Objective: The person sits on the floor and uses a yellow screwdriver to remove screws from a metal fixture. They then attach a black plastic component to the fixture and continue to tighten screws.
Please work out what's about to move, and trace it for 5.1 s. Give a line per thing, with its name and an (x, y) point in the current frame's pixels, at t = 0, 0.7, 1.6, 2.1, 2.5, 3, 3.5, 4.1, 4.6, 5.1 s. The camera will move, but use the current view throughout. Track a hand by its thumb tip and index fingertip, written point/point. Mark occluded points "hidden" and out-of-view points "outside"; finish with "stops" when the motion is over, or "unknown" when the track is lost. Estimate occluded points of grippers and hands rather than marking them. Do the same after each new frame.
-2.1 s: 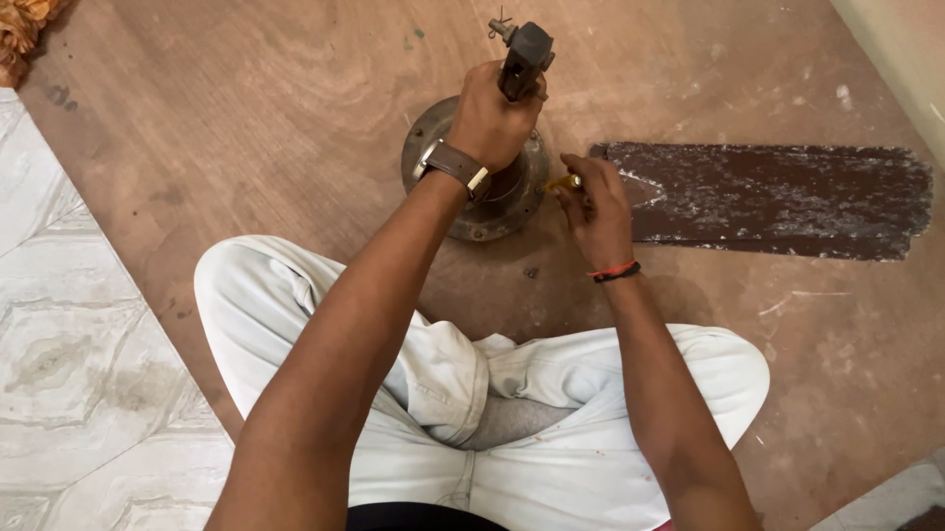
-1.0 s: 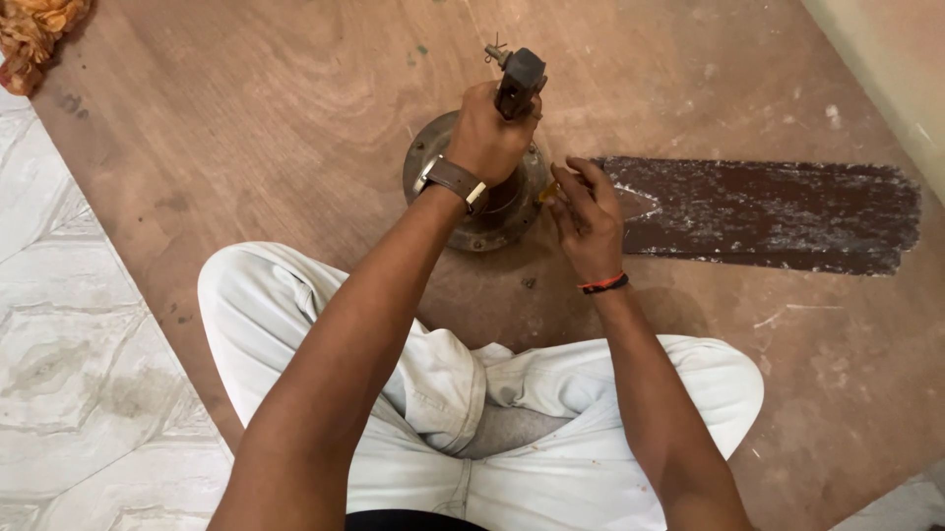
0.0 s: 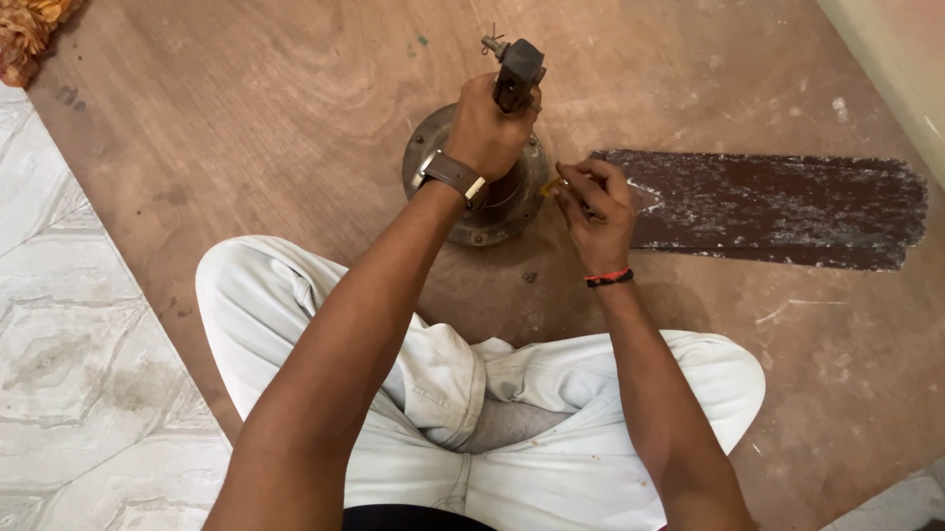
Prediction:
left hand: (537, 95)/(524, 108) (536, 95)/(523, 112) (533, 97)/(522, 113) (534, 95)/(522, 110) (534, 96)/(521, 113) (534, 95)/(523, 109) (534, 97)/(523, 107) (537, 112)/(519, 119) stops

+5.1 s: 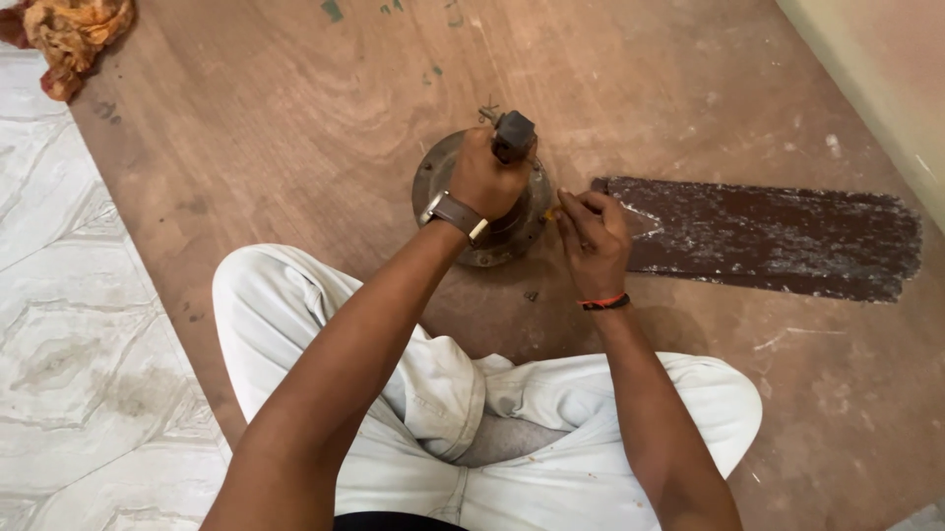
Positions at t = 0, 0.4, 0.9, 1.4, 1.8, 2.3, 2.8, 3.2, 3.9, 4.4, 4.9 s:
yellow screwdriver: (551, 214) (554, 213) (554, 212) (556, 210) (551, 212) (552, 212) (550, 215) (559, 211) (553, 211) (618, 200) (565, 226)
right hand: (563, 213)/(567, 188) (568, 211)/(570, 187) (569, 211)/(572, 188) (573, 213)/(572, 190) (568, 212)/(561, 193) (567, 210)/(563, 199) (558, 214)/(556, 201) (581, 208)/(574, 194) (560, 216)/(567, 197) (607, 201)/(601, 191) (546, 219)/(555, 212)

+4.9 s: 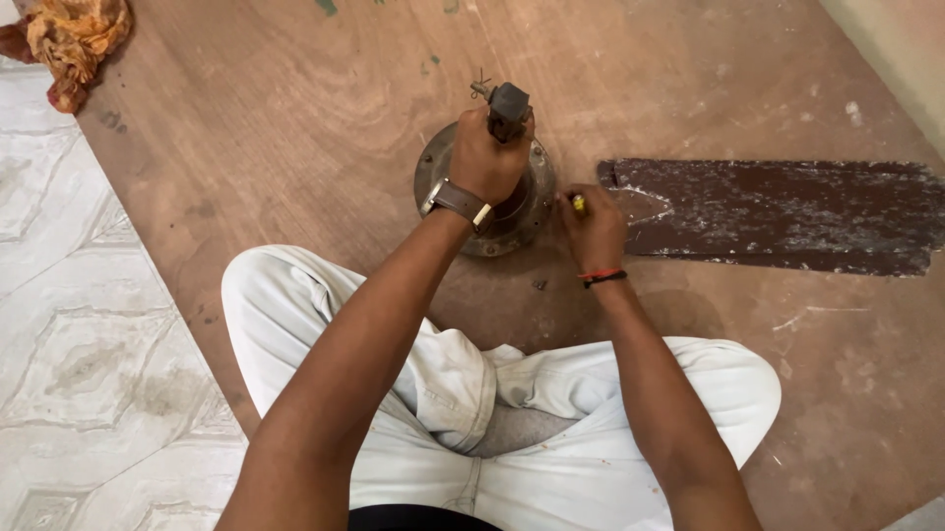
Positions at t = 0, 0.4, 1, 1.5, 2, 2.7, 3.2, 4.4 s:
yellow screwdriver: (577, 204) (565, 212) (572, 204) (594, 225) (614, 206) (582, 214) (561, 218) (562, 219)
worn dark brown fan blade: (768, 212) (768, 212) (768, 212) (768, 212) (757, 211) (751, 216) (732, 207) (734, 207)
small metal screw: (548, 201) (550, 205) (553, 195) (556, 263) stops
left hand: (533, 121)/(523, 130) (532, 119)/(520, 132) (532, 119)/(525, 124) (524, 114)/(526, 112) (519, 113)/(520, 111) (512, 137)/(518, 131) (530, 150)/(535, 141) (557, 145)/(538, 178)
right hand: (556, 197)/(566, 189) (552, 202)/(556, 196) (556, 198)/(559, 187) (580, 222)/(582, 227) (610, 224)/(615, 184) (581, 222)/(578, 190) (567, 224)/(563, 188) (556, 221)/(556, 191)

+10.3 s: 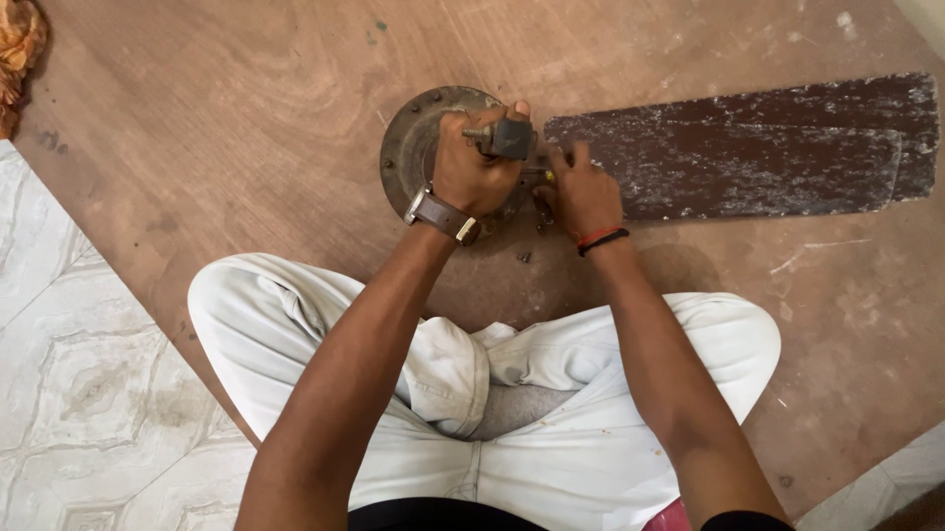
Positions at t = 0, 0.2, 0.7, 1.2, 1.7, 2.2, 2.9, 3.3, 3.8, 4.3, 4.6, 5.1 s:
yellow screwdriver: (549, 176) (546, 200) (551, 191) (556, 182) (562, 173) (539, 173) hidden hidden hidden (544, 175) stops
left hand: (528, 110)/(521, 143) (525, 105)/(516, 147) (532, 110)/(525, 140) (532, 112)/(521, 145) (533, 115)/(518, 153) (533, 115)/(515, 154) (542, 119)/(521, 161) (541, 118)/(517, 160) (540, 118)/(517, 163) (532, 118)/(517, 160) (531, 113)/(517, 154) (520, 106)/(512, 147)
right hand: (539, 189)/(548, 149) (545, 206)/(549, 194) (540, 236)/(541, 243) (536, 240)/(538, 237) (537, 185)/(533, 173) (545, 179)/(536, 159) (528, 179)/(521, 166) (535, 175)/(529, 162) (532, 162)/(538, 157) (535, 170)/(540, 166) (534, 170)/(538, 158) (533, 166)/(535, 155)

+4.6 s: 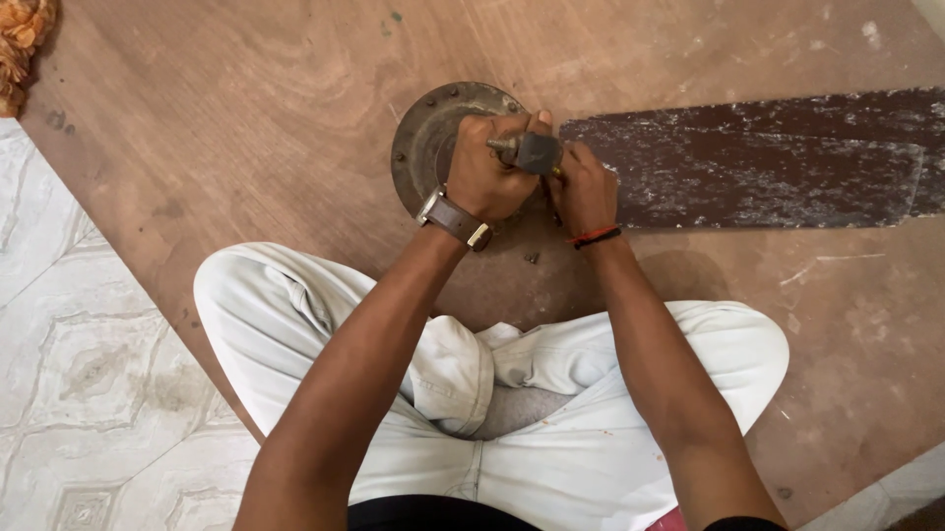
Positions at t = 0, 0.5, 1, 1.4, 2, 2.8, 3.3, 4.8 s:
yellow screwdriver: (557, 171) (553, 171) (553, 169) (554, 168) (564, 157) (580, 141) (564, 152) (550, 152)
left hand: (549, 115)/(532, 156) (539, 107)/(527, 148) (549, 112)/(536, 153) (539, 108)/(529, 151) (546, 108)/(540, 147) (531, 102)/(526, 132) stops
right hand: (547, 170)/(552, 158) (546, 165)/(549, 154) (545, 167)/(555, 155) (546, 168)/(553, 155) (550, 169)/(552, 161) (589, 136)/(594, 110) (572, 148)/(571, 124) (565, 154)/(563, 120)

